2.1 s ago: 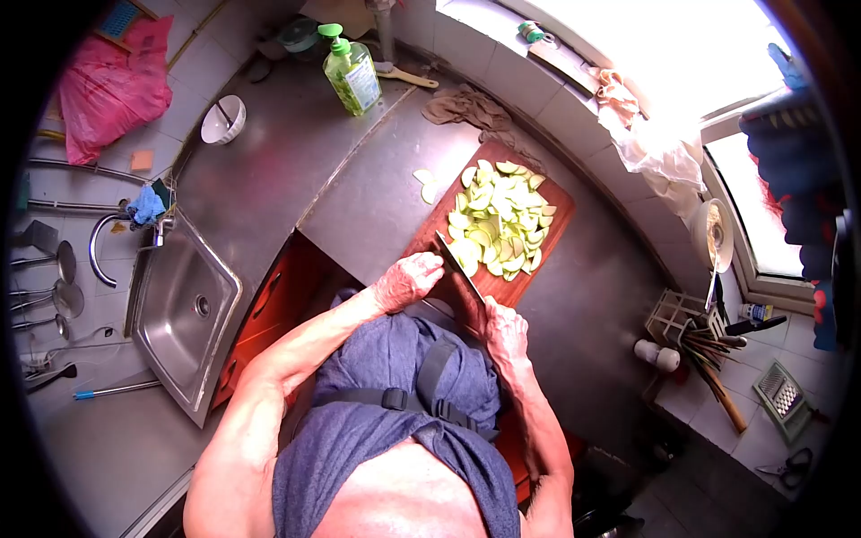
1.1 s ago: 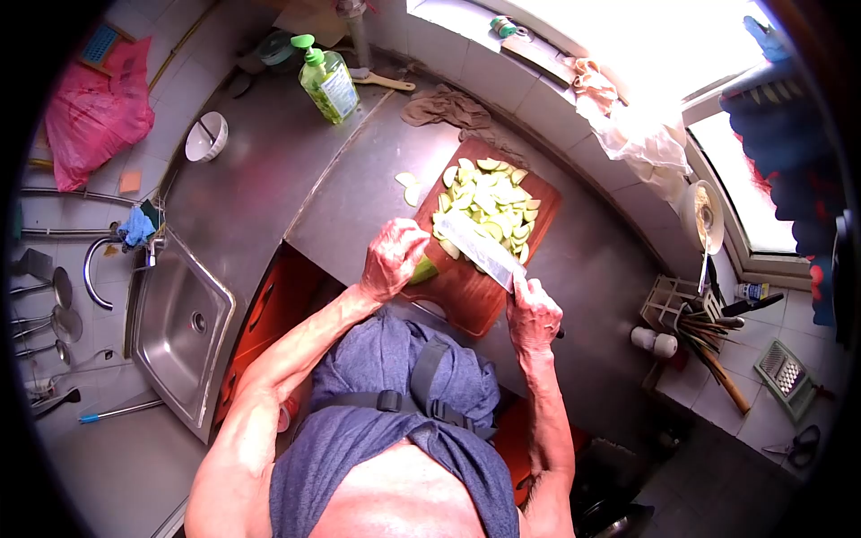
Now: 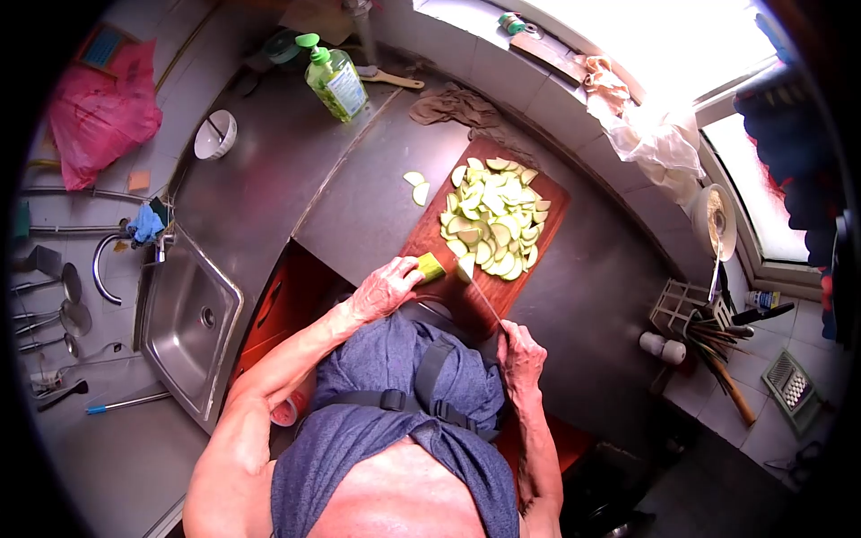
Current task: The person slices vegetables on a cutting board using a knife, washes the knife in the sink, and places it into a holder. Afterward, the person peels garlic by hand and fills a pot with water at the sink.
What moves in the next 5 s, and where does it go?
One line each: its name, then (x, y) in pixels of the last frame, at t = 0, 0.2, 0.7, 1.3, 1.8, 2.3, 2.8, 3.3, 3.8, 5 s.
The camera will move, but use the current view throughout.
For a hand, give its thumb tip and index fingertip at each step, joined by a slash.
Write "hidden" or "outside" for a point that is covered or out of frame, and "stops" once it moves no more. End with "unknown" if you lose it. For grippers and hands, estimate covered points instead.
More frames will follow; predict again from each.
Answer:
steel cleaver with black handle: (482, 296) (499, 285) (485, 293) (464, 282) (447, 267) (442, 268) (444, 267) (447, 271) stops
left hand: (416, 295)/(421, 275) (421, 283)/(427, 264) (425, 284)/(435, 262) (422, 287)/(431, 273) stops
right hand: (501, 334)/(503, 323) (513, 324)/(514, 321) (504, 332)/(506, 331) (490, 320)/(493, 315) (485, 302)/(482, 300) (481, 306)/(480, 305) (480, 308)/(478, 305) (484, 305)/(482, 306) (482, 311)/(481, 312) (483, 304)/(486, 307)

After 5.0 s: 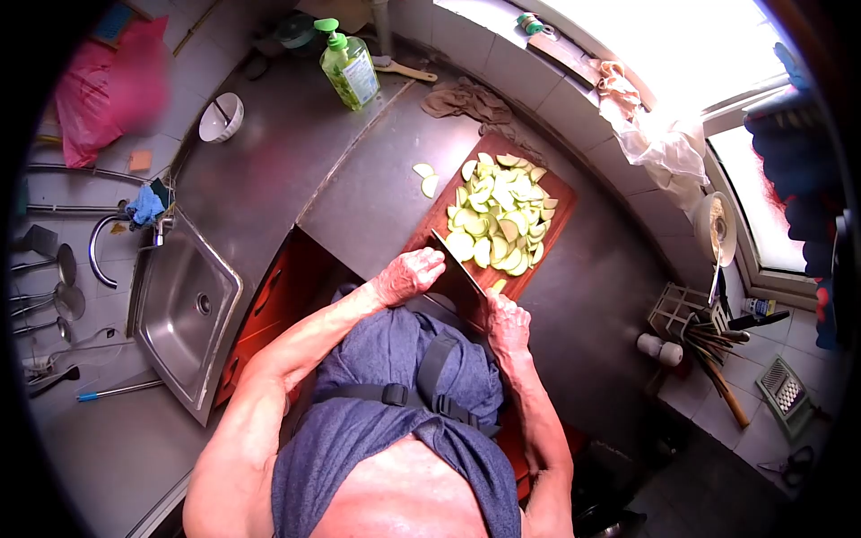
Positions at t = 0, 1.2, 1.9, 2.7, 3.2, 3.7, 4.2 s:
steel cleaver with black handle: (460, 266) (464, 261) (464, 259) (461, 264) (465, 262) (466, 261) (520, 252)
left hand: (432, 277)/(438, 267) (441, 267)/(445, 259) (437, 270)/(442, 261) (436, 271)/(438, 264) (438, 270)/(440, 262) (437, 270)/(440, 262) (473, 220)/(472, 207)
right hand: (489, 299)/(491, 302) (492, 299)/(493, 300) (489, 299)/(491, 302) (489, 299)/(491, 303) (484, 301)/(489, 307) (484, 298)/(488, 306) (538, 294)/(543, 289)

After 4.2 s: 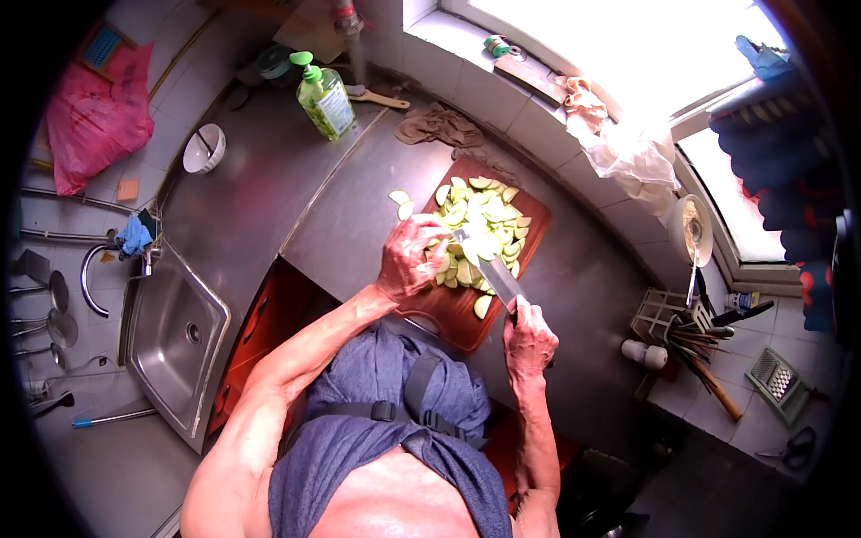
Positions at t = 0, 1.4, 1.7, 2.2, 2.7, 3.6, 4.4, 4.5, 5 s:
steel cleaver with black handle: (494, 272) (551, 314) (534, 309) (530, 308) (473, 325) (443, 299) (423, 284) (432, 285) (429, 288)
left hand: (445, 245)/(443, 233) (479, 312)/(487, 305) (477, 307)/(484, 298) (463, 249)/(464, 241) (420, 289)/(418, 270) (408, 305)/(411, 297) (410, 302)/(411, 297) (410, 302)/(415, 293) (410, 302)/(407, 298)
right hand: (514, 311)/(518, 306) (525, 351)/(521, 354) (515, 348)/(510, 352) (514, 348)/(509, 353) (495, 359)/(496, 354) (469, 333)/(472, 330) (466, 320)/(462, 317) stops

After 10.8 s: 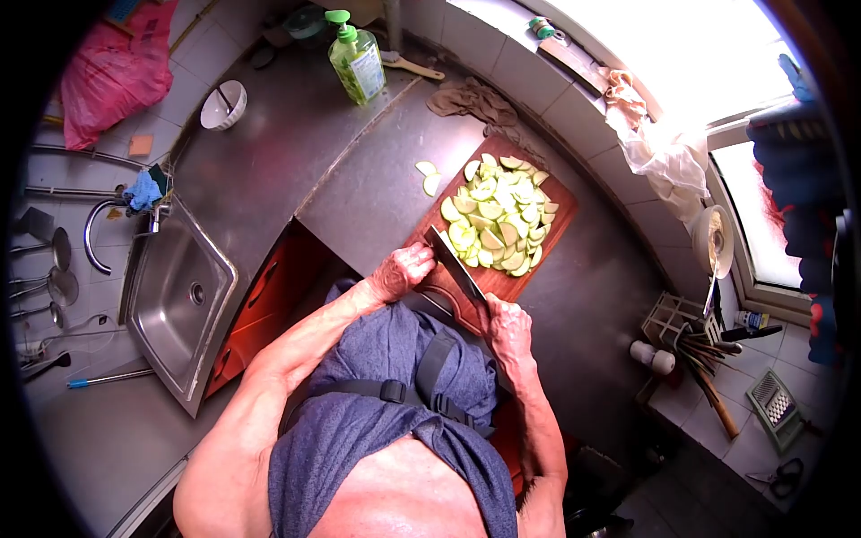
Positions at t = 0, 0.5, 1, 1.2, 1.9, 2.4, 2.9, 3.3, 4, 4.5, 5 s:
steel cleaver with black handle: (456, 265) (440, 251) (460, 268) (457, 269) (529, 287) (525, 290) (540, 294) (542, 294) (535, 274) (541, 272) (567, 268)
left hand: (424, 274)/(425, 267) (423, 275)/(425, 268) (419, 229)/(419, 226) (409, 215)/(406, 210) (512, 253)/(538, 216) (501, 244)/(527, 219) (435, 179)/(432, 153) (430, 191)/(421, 175) (484, 225)/(484, 203) (481, 240)/(503, 213) (450, 232)/(465, 211)
right hand: (480, 303)/(489, 308) (460, 287)/(468, 291) (481, 305)/(487, 307) (490, 304)/(492, 302) (554, 323)/(555, 307) (558, 330)/(558, 314) (549, 339)/(555, 334) (533, 334)/(535, 335) (526, 314)/(520, 325) (534, 314)/(527, 329) (553, 310)/(545, 321)

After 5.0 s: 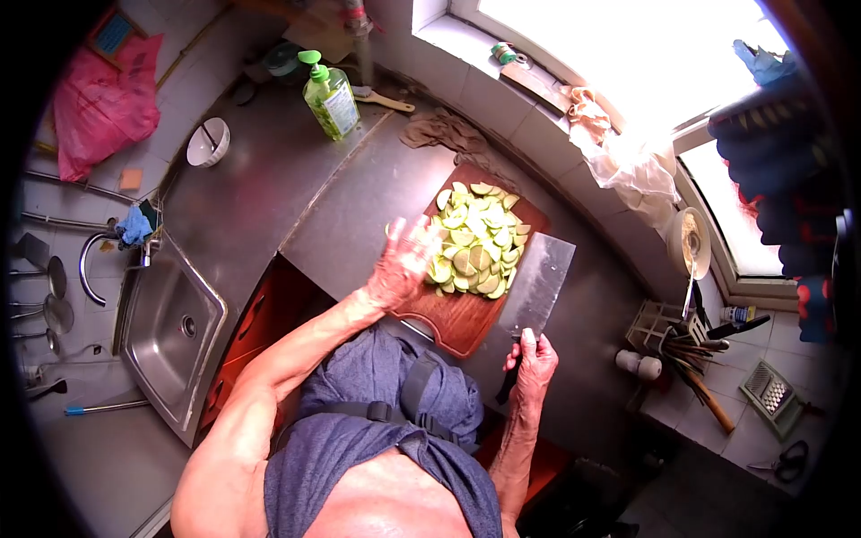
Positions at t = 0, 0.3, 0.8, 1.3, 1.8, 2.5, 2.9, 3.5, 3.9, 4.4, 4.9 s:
steel cleaver with black handle: (538, 286) (521, 275) (522, 287) (525, 292) (531, 291) (519, 287) (526, 294) (435, 277) (238, 289) (145, 312) (143, 321)
chrome faucet lever: (137, 266) (137, 266) (137, 266) (137, 266) (137, 266) (137, 266) (137, 266) (137, 266) (137, 266) (137, 268) (108, 296)
left hand: (423, 260)/(437, 240) (385, 231)/(376, 223) (385, 230)/(378, 232) (390, 229)/(382, 228) (395, 226)/(387, 222) (395, 234)/(389, 232) (429, 256)/(449, 243) (317, 288)/(325, 284) (173, 306)/(173, 298) (136, 281)/(132, 267) (135, 339)/(122, 327)
right hand: (527, 328)/(520, 339) (518, 336)/(529, 312) (520, 345)/(528, 325) (520, 349)/(527, 331) (521, 348)/(531, 331) (513, 348)/(522, 330) (515, 343)/(519, 332) (444, 337)/(446, 324) (255, 344)/(260, 310) (167, 334)/(156, 325) (158, 329)/(149, 320)

